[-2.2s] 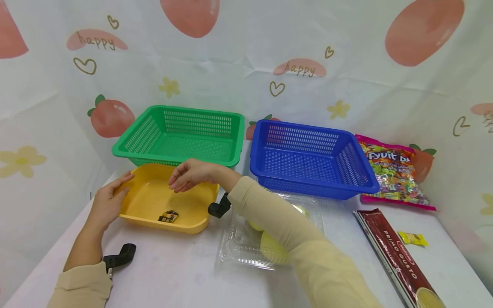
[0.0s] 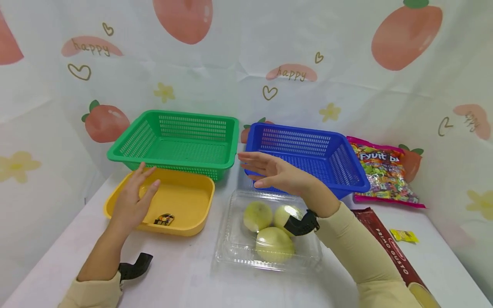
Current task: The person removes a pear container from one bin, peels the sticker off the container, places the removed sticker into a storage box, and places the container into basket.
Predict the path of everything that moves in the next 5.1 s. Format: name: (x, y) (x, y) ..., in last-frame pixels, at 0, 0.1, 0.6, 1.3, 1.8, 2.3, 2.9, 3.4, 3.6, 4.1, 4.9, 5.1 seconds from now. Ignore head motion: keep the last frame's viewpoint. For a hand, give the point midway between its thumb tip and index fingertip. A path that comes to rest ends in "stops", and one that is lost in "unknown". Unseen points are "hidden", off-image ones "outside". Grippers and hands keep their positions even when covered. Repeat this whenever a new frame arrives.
left hand: (153, 175) (157, 175) (200, 196) (227, 217) (231, 222) (232, 228) (235, 236) stops
right hand: (245, 169) (249, 174) (275, 197) (294, 222) (303, 231) (303, 240) (299, 244) stops

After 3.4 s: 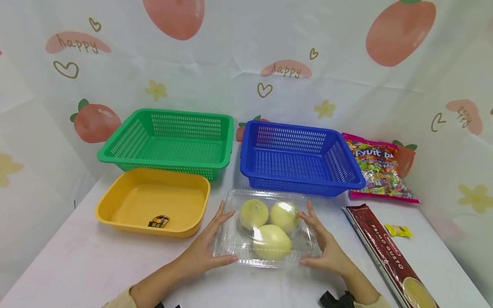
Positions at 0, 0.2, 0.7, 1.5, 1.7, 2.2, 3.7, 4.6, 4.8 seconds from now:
clear plastic container of pears: (267, 228) (267, 228) (266, 228) (265, 227) (265, 227) (265, 224) (228, 184) (196, 128) (191, 121)
left hand: (233, 236) (234, 237) (233, 236) (232, 236) (233, 236) (230, 231) (191, 187) (160, 118) (155, 109)
right hand: (298, 240) (298, 241) (296, 240) (296, 240) (297, 241) (295, 239) (262, 191) (225, 124) (219, 117)

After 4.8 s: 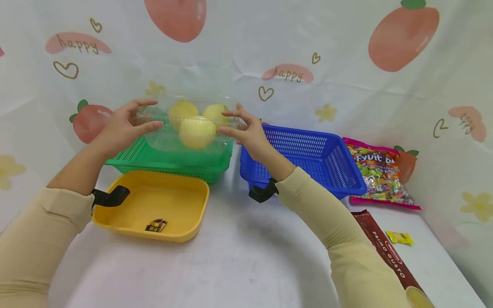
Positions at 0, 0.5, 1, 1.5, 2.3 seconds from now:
clear plastic container of pears: (191, 124) (184, 119) (181, 125) (181, 130) (184, 141)
left hand: (155, 111) (151, 102) (151, 108) (150, 112) (155, 124)
right hand: (219, 120) (208, 112) (203, 116) (202, 118) (204, 131)

